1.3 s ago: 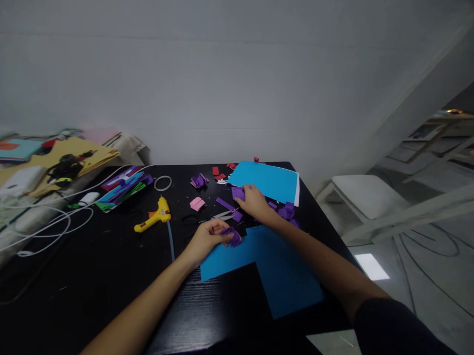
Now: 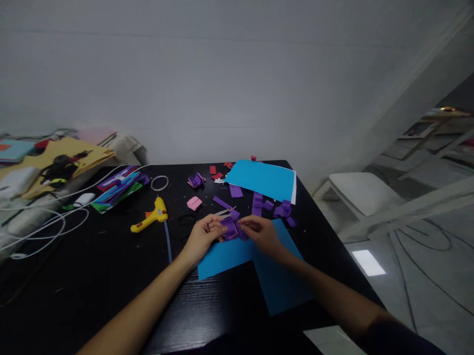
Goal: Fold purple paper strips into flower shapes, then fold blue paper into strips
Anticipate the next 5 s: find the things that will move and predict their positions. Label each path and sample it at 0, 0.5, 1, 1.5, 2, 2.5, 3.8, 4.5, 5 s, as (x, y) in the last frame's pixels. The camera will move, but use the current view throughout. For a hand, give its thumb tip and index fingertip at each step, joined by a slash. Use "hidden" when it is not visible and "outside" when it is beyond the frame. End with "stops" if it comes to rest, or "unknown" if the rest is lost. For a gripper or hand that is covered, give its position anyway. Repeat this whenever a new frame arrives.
folded purple paper piece: (258, 201) (258, 201) (258, 201) (258, 201) (251, 206) (227, 222) hidden hidden hidden
right hand: (239, 226)/(237, 223) (237, 229)/(235, 222) (235, 232)/(235, 230) (243, 222)/(241, 221) (258, 209)/(252, 210) (240, 225)/(238, 229) (236, 233)/(235, 227) (261, 208)/(258, 202) (258, 208)/(257, 208)

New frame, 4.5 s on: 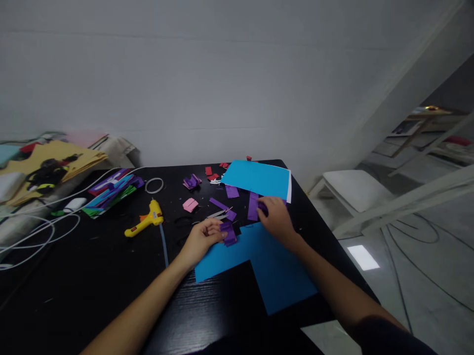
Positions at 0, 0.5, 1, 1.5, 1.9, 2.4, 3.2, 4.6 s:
folded purple paper piece: (261, 205) (256, 209) (239, 220) (236, 227) hidden hidden hidden hidden
folded purple paper piece: (276, 210) (276, 210) (276, 210) (276, 210) (276, 210) (276, 210) (276, 210) (264, 202)
right hand: (258, 208)/(255, 202) (254, 208)/(254, 208) (241, 221)/(242, 223) (238, 227)/(235, 222) (235, 230)/(232, 222) (234, 232)/(232, 223) (233, 233)/(233, 231) (266, 201)/(264, 206)

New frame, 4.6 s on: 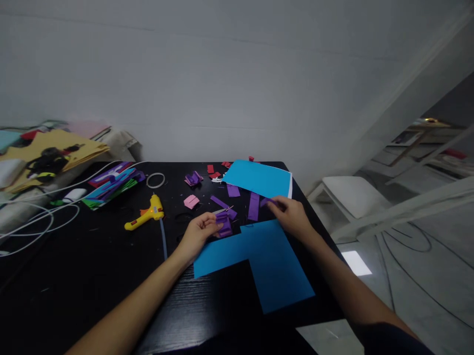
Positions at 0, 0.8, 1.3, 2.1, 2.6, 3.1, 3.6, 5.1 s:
stack of folded purple paper pieces: (223, 226) (230, 235) (229, 233) (228, 235) (226, 232) (228, 229) (228, 229) (230, 235)
folded purple paper piece: (265, 202) (234, 227) hidden hidden hidden hidden hidden hidden
folded purple paper piece: (283, 206) (283, 206) (283, 206) (283, 206) (277, 201) (231, 222) hidden hidden
folded purple paper piece: hidden (280, 209) (280, 209) (280, 209) (280, 209) (280, 209) (280, 209) (236, 226)
left hand: (225, 224)/(220, 223) (232, 235)/(225, 229) (229, 235)/(224, 229) (230, 233)/(226, 224) (228, 230)/(225, 225) (228, 229)/(226, 226) (229, 230)/(224, 227) (232, 235)/(227, 231)
right hand: (267, 202)/(264, 206) (238, 224)/(238, 232) (235, 227)/(235, 236) (248, 218)/(246, 218) (278, 207)/(275, 207) (242, 227)/(237, 228) (235, 235)/(239, 228) (236, 229)/(237, 226)

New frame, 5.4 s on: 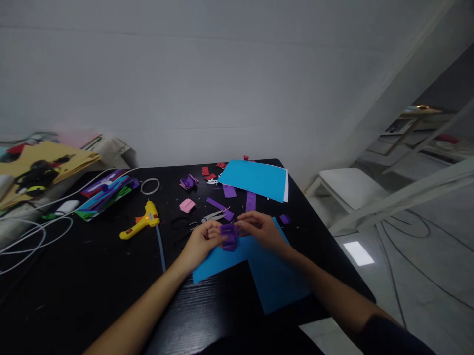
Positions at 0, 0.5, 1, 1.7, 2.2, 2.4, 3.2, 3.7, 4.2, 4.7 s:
stack of folded purple paper pieces: (230, 237) (225, 231) (228, 240) (226, 240) (223, 244) (225, 237) (225, 234) (222, 228) (221, 228) (225, 235)
folded purple paper piece: (284, 219) (282, 219) (235, 225) (229, 225) (231, 228) (229, 231) hidden hidden hidden hidden
left hand: (229, 237)/(224, 231) (227, 233)/(223, 230) (231, 239)/(228, 236) (225, 242)/(226, 238) (225, 245)/(225, 241) (227, 238)/(226, 233) (227, 234)/(219, 231) (225, 228)/(219, 226) (225, 233)/(218, 226) (225, 235)/(225, 219)
right hand: (239, 223)/(238, 220) (287, 216)/(285, 214) (242, 231)/(236, 222) (229, 224)/(233, 221) (232, 224)/(231, 223) (230, 229)/(226, 228) (232, 227)/(233, 217) (230, 233)/(233, 219) (227, 229)/(230, 227) (225, 233)/(229, 237)

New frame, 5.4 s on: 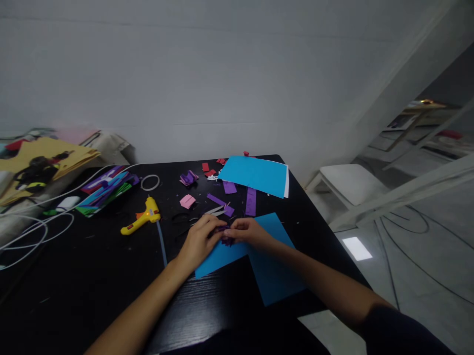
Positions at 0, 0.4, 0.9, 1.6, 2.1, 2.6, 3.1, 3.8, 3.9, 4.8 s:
stack of folded purple paper pieces: (225, 235) (227, 231) (227, 229) (224, 231) (225, 231) (225, 233) (227, 228) (219, 224) (219, 224) (216, 219)
left hand: (223, 230)/(228, 224) (225, 231)/(222, 225) (224, 234)/(225, 235) (230, 243)/(226, 239) (228, 242)/(230, 232) (227, 244)/(228, 238) (222, 229)/(218, 226) (223, 223)/(215, 231) (223, 221)/(214, 230) (218, 219)/(219, 218)
right hand: (224, 233)/(230, 235) (225, 228)/(234, 229) (228, 222)/(234, 227) (225, 234)/(232, 233) (228, 229)/(230, 229) (226, 234)/(233, 232) (228, 229)/(233, 225) (227, 212)/(227, 204) (229, 209)/(227, 204) (224, 211)/(226, 204)

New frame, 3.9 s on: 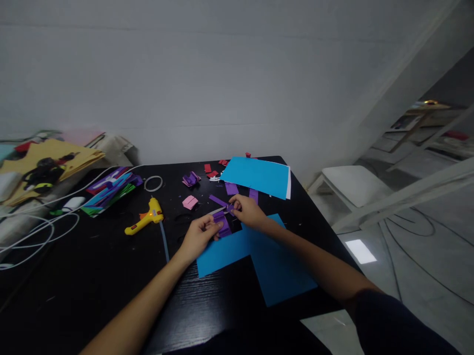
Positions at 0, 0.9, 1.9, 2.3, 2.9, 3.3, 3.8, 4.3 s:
stack of folded purple paper pieces: (221, 225) (219, 220) (211, 212) (205, 207) (211, 212) (214, 214) (214, 214) (228, 229)
left hand: (225, 222)/(217, 231) (221, 220)/(221, 219) (211, 213)/(213, 212) (205, 208)/(205, 212) (211, 213)/(213, 212) (214, 216)/(215, 216) (213, 215)/(214, 216) (222, 234)/(230, 228)
right hand: (232, 210)/(229, 205) (227, 212)/(229, 205) (214, 237)/(209, 215) (231, 199)/(229, 203) (240, 196)/(234, 197) (225, 212)/(226, 218) (246, 201)/(240, 197) (225, 214)/(231, 220)

